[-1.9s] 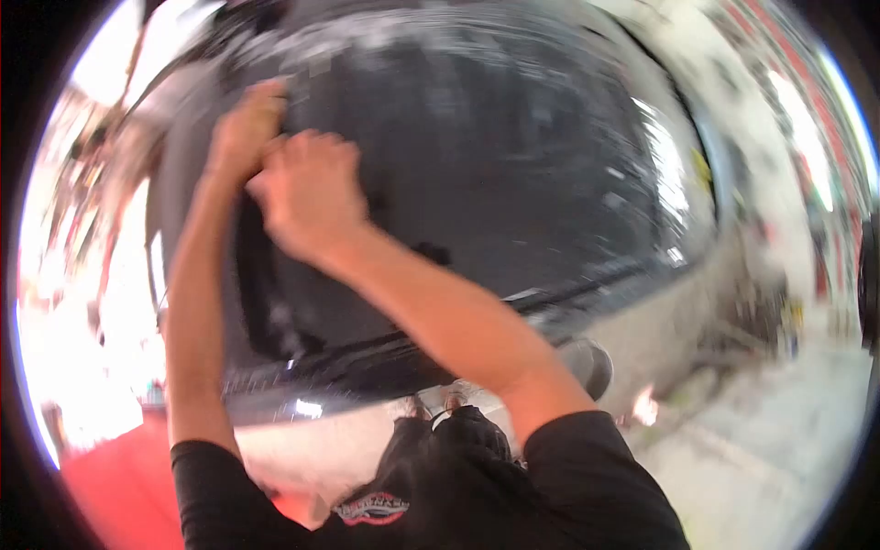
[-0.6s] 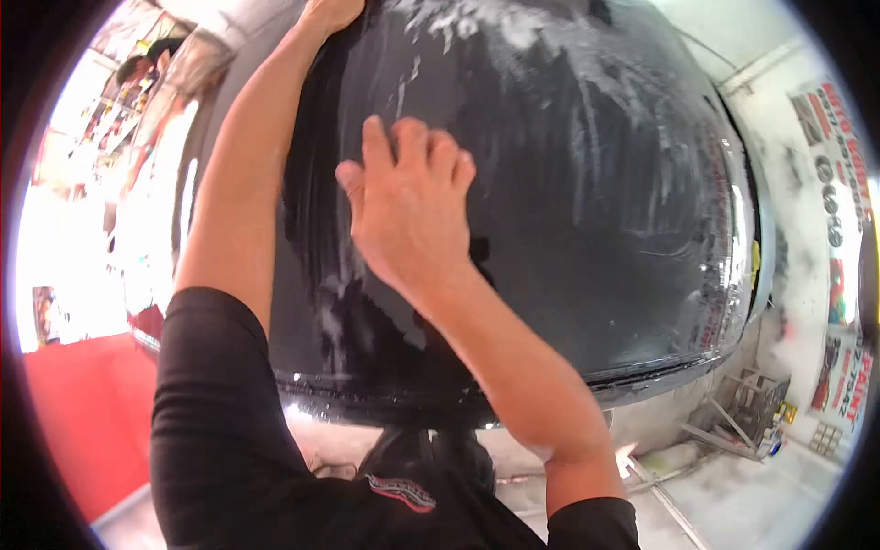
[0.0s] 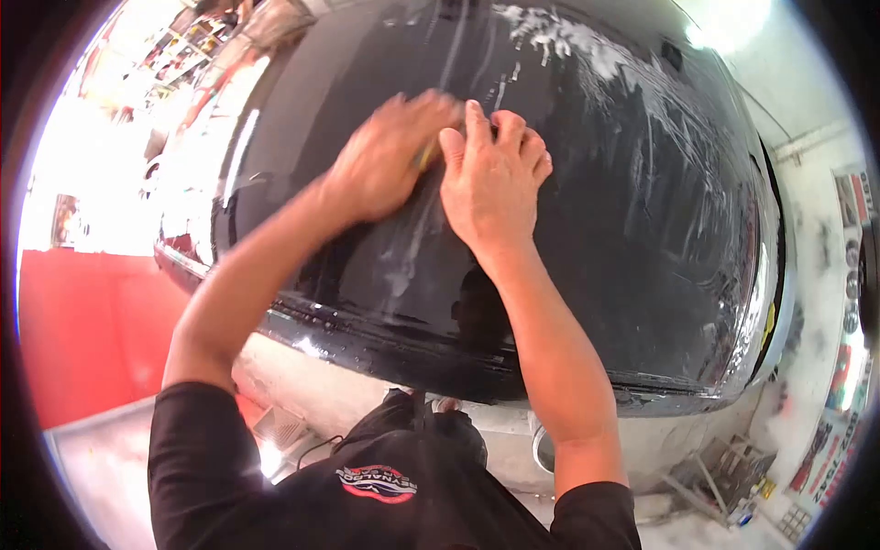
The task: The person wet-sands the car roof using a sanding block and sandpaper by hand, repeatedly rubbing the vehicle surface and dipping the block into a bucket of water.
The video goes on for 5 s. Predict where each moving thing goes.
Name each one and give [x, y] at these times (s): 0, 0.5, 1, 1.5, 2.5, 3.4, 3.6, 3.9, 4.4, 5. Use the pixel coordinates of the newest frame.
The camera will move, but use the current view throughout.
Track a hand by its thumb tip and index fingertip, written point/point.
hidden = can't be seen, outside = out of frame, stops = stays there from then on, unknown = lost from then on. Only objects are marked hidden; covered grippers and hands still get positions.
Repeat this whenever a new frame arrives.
yellow sanding block wrapped in grey sandpaper: [428, 148] [418, 223] [375, 165] [342, 119] outside [387, 98] [355, 181] [384, 182] [434, 185] [467, 266]
left hand: [430, 148]/[451, 112] [417, 227]/[442, 185] [510, 6]/[501, 10] [334, 142]/[342, 105] outside [369, 121]/[386, 88] [341, 181]/[366, 145] outside/[438, 0] [435, 179]/[461, 143] [443, 279]/[475, 244]
right hand: [449, 135]/[479, 109] [461, 129]/[496, 102] [460, 130]/[504, 101] [451, 136]/[483, 103] [450, 137]/[484, 104] [446, 138]/[478, 107] [440, 140]/[473, 109] [452, 136]/[483, 106] [456, 129]/[491, 100] [577, 91]/[608, 75]

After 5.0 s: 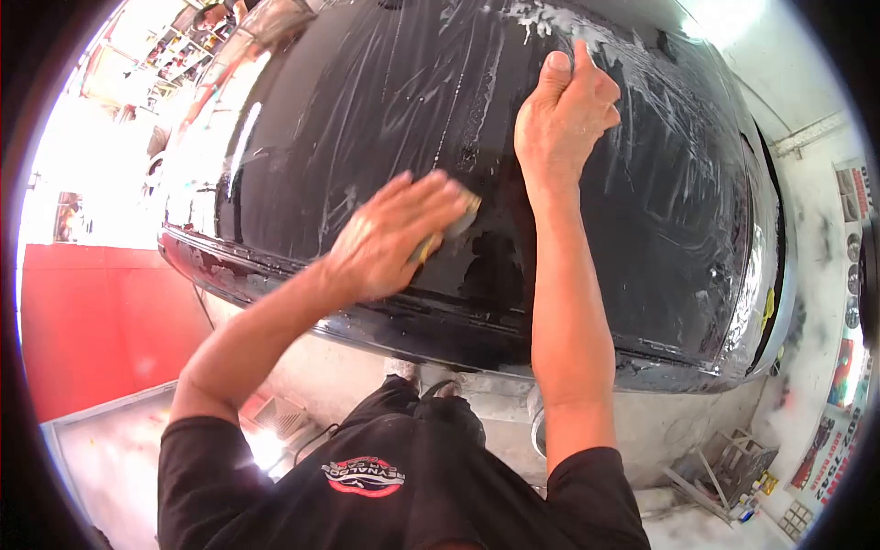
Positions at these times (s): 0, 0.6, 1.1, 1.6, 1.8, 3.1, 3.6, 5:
yellow sanding block wrapped in grey sandpaper: [451, 220] [437, 223] [510, 62] [523, 16] [528, 70] [530, 2] [536, 52] [436, 323]
left hand: [428, 233]/[458, 199] [425, 235]/[448, 196] [510, 75]/[514, 52] [525, 22]/[531, 15] [513, 88]/[518, 69] outside [522, 62]/[540, 46] [433, 324]/[466, 307]
right hand: [545, 56]/[576, 43] [574, 62]/[598, 51] [601, 59]/[618, 57] [567, 54]/[602, 47] [582, 56]/[610, 48] [489, 74]/[533, 46] [463, 84]/[508, 44] [442, 337]/[421, 261]

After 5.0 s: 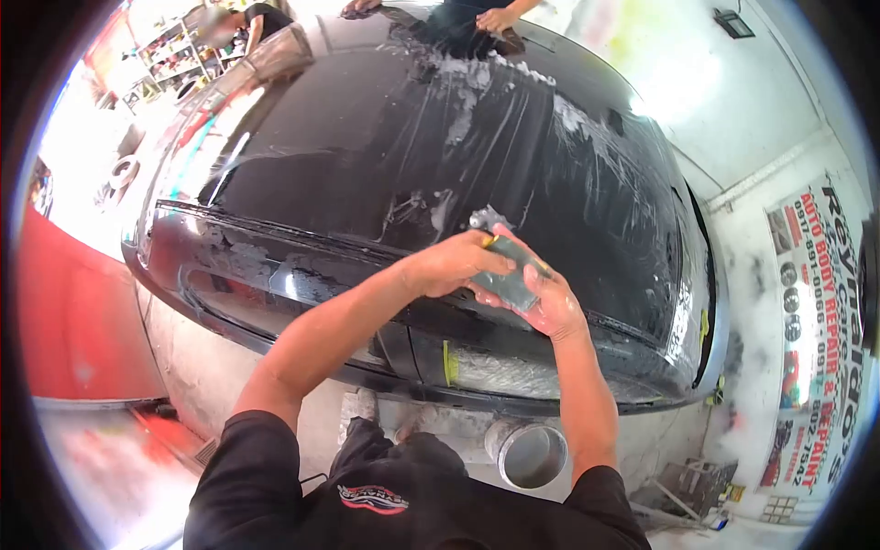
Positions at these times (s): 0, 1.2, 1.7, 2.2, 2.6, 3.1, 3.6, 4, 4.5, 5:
yellow sanding block wrapped in grey sandpaper: [512, 271] [532, 92] [511, 220] [540, 85] [507, 186] [500, 113] [507, 78] [453, 188] [504, 71] [540, 128]
left hand: [513, 268]/[521, 268] [444, 148]/[441, 125] [444, 147]/[441, 123] [442, 147]/[439, 124] [446, 147]/[442, 124] [441, 142]/[439, 122] [441, 143]/[438, 124] [439, 142]/[437, 122] [438, 143]/[436, 121] [452, 164]/[459, 140]
right hand: [537, 261]/[499, 234] [525, 90]/[537, 89] [502, 245]/[517, 208] [532, 86]/[543, 89] [502, 209]/[514, 177] [499, 126]/[508, 108] [503, 82]/[513, 75] [451, 211]/[460, 177] [496, 72]/[508, 74] [538, 139]/[547, 123]

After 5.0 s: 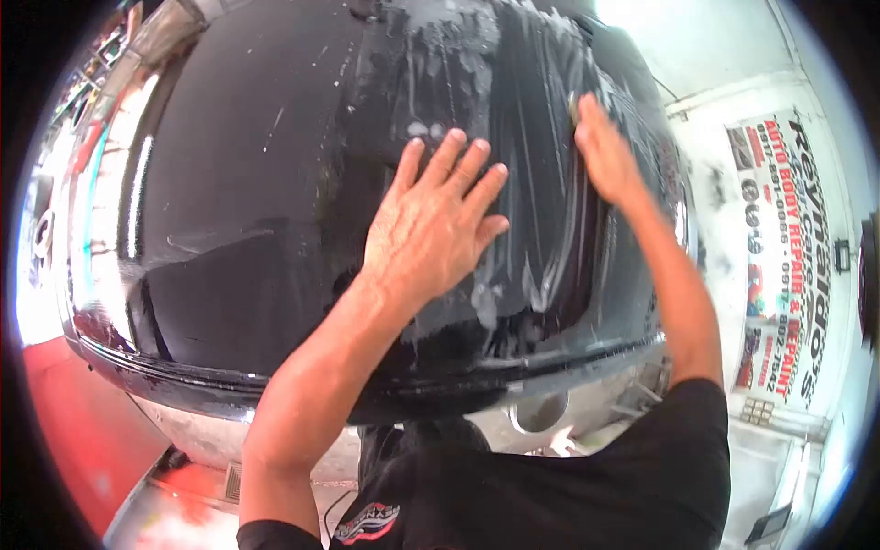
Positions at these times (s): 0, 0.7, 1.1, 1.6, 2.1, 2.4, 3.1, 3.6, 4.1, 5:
yellow sanding block wrapped in grey sandpaper: [577, 110] [550, 139] [526, 74] [507, 24] [484, 24] [467, 24] [555, 65] [603, 133] [616, 323] [649, 233]
left hand: [496, 220]/[498, 171] [497, 213]/[498, 167] [484, 201]/[486, 159] [479, 192]/[475, 149] [479, 177]/[470, 135] [474, 178]/[465, 136] [504, 231]/[513, 182] [510, 229]/[513, 180] [513, 238]/[519, 182] [586, 202]/[549, 134]
right hand: [579, 130]/[583, 101] [557, 172]/[557, 127] [526, 97]/[532, 71] [505, 30]/[514, 15] [488, 203]/[493, 143] [464, 38]/[472, 21] [551, 73]/[557, 72] [606, 153]/[609, 129] [610, 348]/[626, 308] [646, 258]/[654, 224]

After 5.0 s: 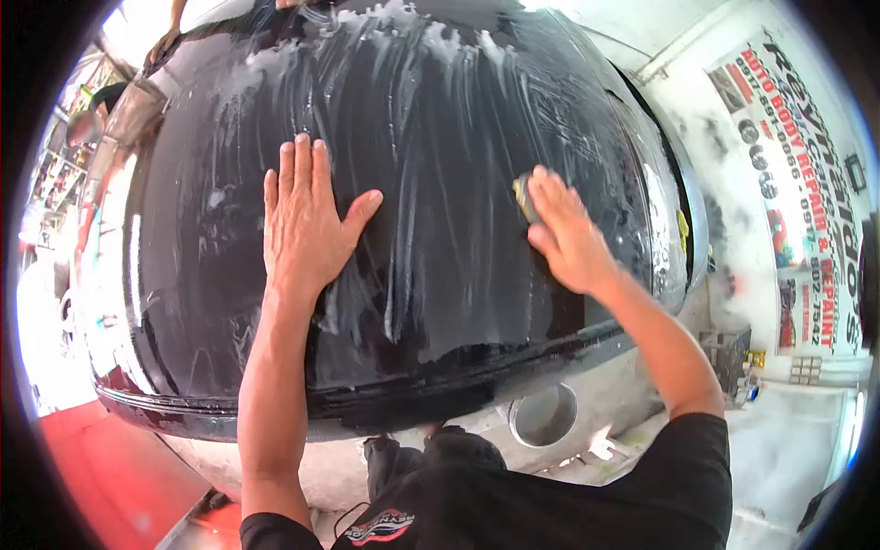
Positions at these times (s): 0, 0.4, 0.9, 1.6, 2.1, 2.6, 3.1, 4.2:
yellow sanding block wrapped in grey sandpaper: [528, 197] [496, 40] [476, 37] [538, 61] [587, 175] [567, 79] [574, 59] [637, 287]
left hand: [377, 192]/[313, 142] [373, 194]/[312, 143] [369, 196]/[309, 144] [370, 192]/[315, 140] [366, 192]/[316, 140] [370, 192]/[318, 140] [370, 187]/[318, 134] [353, 189]/[321, 138]
right hand: [531, 231]/[534, 182] [492, 47]/[501, 43] [474, 41]/[479, 32] [539, 65]/[542, 60] [589, 195]/[592, 162] [570, 89]/[572, 77] [573, 57]/[578, 55] [637, 303]/[645, 273]

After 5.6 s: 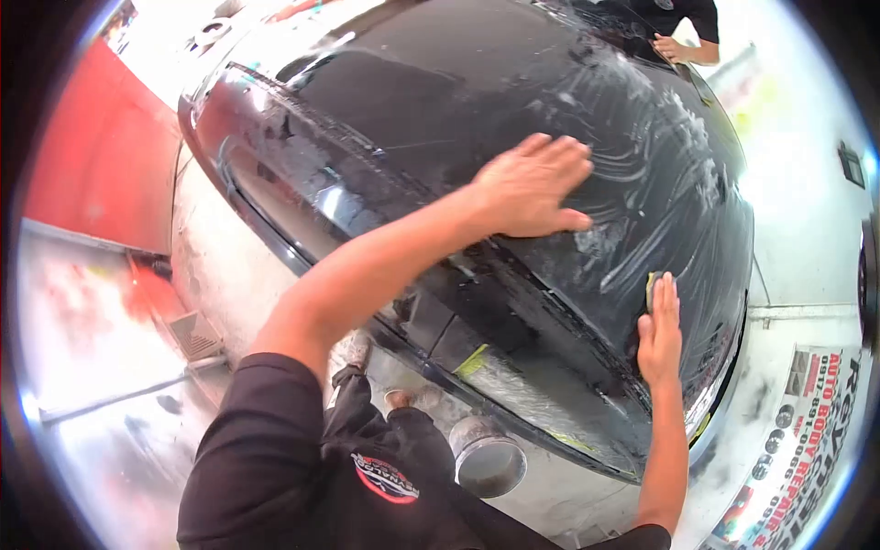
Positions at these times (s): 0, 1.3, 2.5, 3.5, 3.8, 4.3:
yellow sanding block wrapped in grey sandpaper: [655, 291] [417, 175] [471, 177] [557, 40] [487, 114] [594, 55]
left hand: [584, 219]/[584, 158] [306, 112]/[312, 89] [482, 64]/[480, 37] [492, 44]/[493, 36] [495, 50]/[500, 35] [506, 74]/[516, 55]
right hand: [645, 314]/[659, 279] [427, 202]/[419, 158] [449, 213]/[483, 169] [550, 43]/[569, 40] [474, 141]/[503, 108] [585, 58]/[603, 61]

